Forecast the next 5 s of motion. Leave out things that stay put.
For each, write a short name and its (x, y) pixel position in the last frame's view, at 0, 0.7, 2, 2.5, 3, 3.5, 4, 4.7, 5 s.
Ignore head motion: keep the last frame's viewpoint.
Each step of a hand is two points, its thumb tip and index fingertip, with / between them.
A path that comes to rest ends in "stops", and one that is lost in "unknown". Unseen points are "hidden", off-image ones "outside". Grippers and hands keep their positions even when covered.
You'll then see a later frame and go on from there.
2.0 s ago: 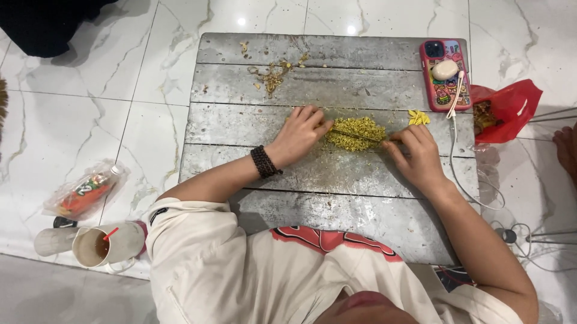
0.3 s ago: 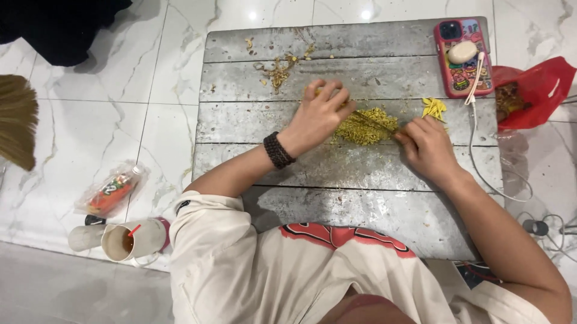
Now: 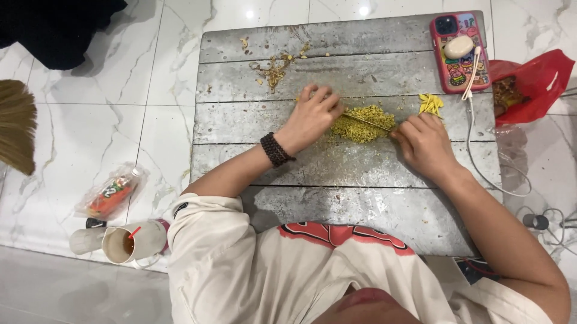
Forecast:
left hand: (341, 107)/(339, 109) (339, 105)/(340, 107) (337, 107)/(338, 108) (332, 109)/(333, 111) stops

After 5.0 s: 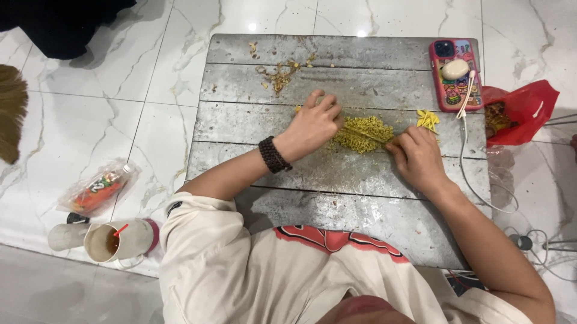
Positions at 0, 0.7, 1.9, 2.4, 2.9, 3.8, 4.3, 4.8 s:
small knife with yellow handle: (346, 128) (346, 129) (338, 137) (342, 135) stops
left hand: (334, 119)/(335, 118) (336, 122)/(336, 122) (326, 128)/(327, 130) (328, 130)/(328, 130) (329, 120)/(332, 123) (334, 123)/(332, 124) stops

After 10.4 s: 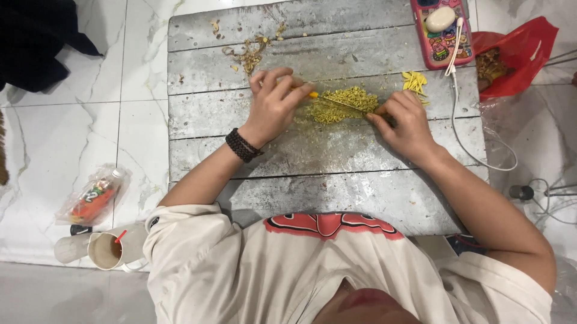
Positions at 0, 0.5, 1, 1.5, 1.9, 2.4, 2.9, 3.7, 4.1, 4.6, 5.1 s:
small knife with yellow handle: (325, 98) (324, 100) (323, 111) (322, 110) (324, 104) stops
left hand: (310, 93)/(312, 88) (310, 95)/(312, 94) (304, 106)/(305, 106) (303, 105)/(304, 105) (305, 100)/(309, 98) (305, 97)/(317, 94) (304, 98)/(314, 97) (303, 99)/(313, 97) (308, 99)/(312, 96) (307, 102)/(318, 95) (304, 102)/(317, 93)
right hand: (371, 114)/(378, 115) (371, 115)/(379, 116) (370, 117)/(378, 117) (370, 113)/(380, 115) (368, 111)/(380, 112) (374, 110)/(383, 110) (373, 112)/(382, 112) (376, 109)/(383, 108) (369, 129)/(357, 128) (334, 207)/(344, 275) (444, 10)/outside

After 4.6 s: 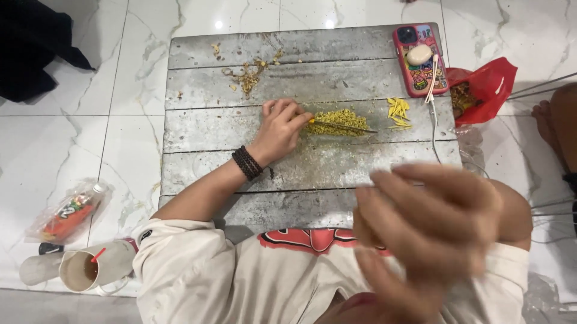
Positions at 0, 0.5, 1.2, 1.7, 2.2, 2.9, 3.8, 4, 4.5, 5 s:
left hand: (303, 120)/(313, 115) (300, 120)/(313, 113) (304, 120)/(309, 117) (301, 119)/(310, 117) (306, 111)/(312, 114) (301, 116)/(305, 116) stops
right hand: (349, 199)/(364, 258) (429, 47)/(436, 21) (367, 132)/(373, 130) (366, 134)/(374, 133) (363, 136)/(372, 138) (361, 133)/(368, 136) (358, 136)/(369, 137) (358, 135)/(369, 136) (357, 137)/(367, 140) (360, 135)/(367, 140)

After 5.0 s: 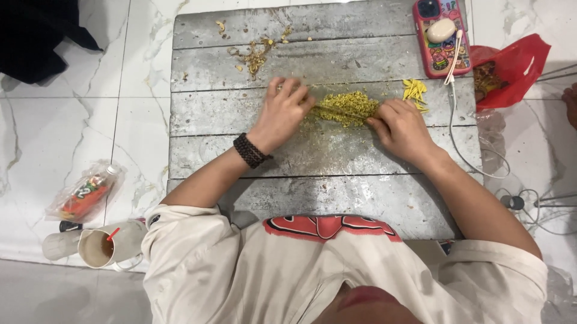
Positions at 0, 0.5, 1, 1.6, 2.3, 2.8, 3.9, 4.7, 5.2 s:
small knife with yellow handle: (324, 107) (327, 103) (324, 107) (327, 105) (320, 112) (322, 105) (321, 122) (323, 114) (323, 116)
left hand: (305, 101)/(310, 102) (311, 95)/(315, 96) (310, 100)/(314, 99) (316, 98)/(315, 100) (309, 106)/(307, 105) (311, 100)/(311, 102) (306, 120)/(306, 118) (310, 108)/(311, 108) (312, 109)/(310, 109)

